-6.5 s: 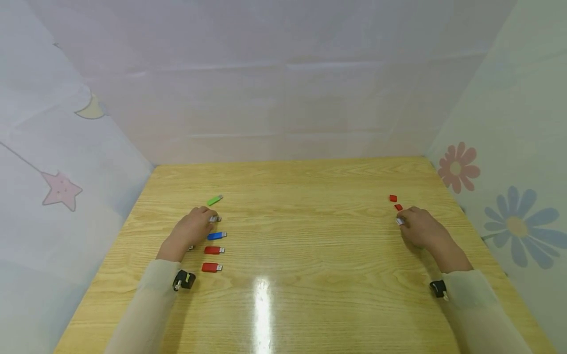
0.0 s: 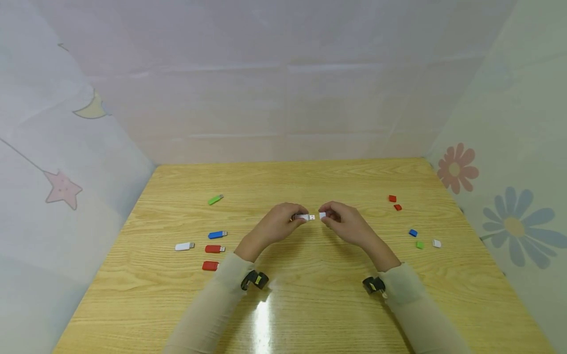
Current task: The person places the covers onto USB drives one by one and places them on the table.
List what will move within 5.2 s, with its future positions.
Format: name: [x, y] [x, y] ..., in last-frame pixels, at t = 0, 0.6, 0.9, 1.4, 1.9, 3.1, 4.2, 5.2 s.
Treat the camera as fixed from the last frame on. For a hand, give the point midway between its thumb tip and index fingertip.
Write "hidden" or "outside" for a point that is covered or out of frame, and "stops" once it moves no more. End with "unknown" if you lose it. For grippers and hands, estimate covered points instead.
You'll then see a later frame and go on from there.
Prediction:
white USB drive: [304, 217] [307, 217] [307, 216] [307, 216] [309, 216] [311, 215] [314, 214] [314, 223]

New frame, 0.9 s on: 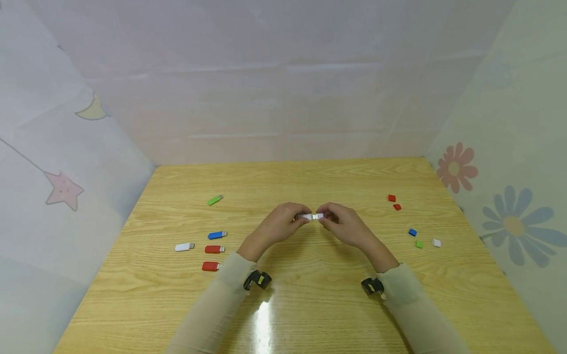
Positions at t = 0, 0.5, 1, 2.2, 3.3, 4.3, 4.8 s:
white USB drive: [307, 216] [306, 216] [308, 216] [310, 215] [313, 214] [313, 223] [313, 227]

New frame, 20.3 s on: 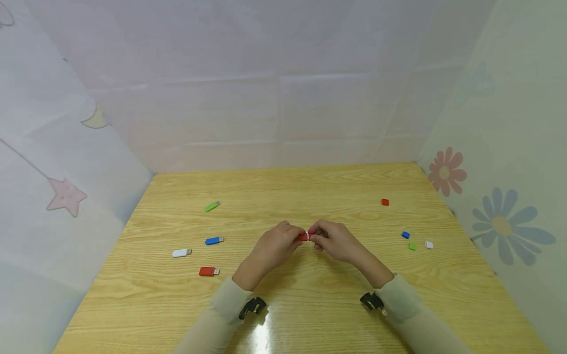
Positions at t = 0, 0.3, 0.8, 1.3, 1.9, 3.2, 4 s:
red USB drive: [302, 237] [304, 237] [306, 237] [307, 239] [309, 242] [310, 249] [309, 249]
red USB cap: [311, 237] [311, 236] [313, 236] [315, 238] [317, 242] [318, 248] [317, 249]
right hand: [315, 239] [316, 239] [316, 239] [316, 244] [321, 246] [322, 253] [323, 252]

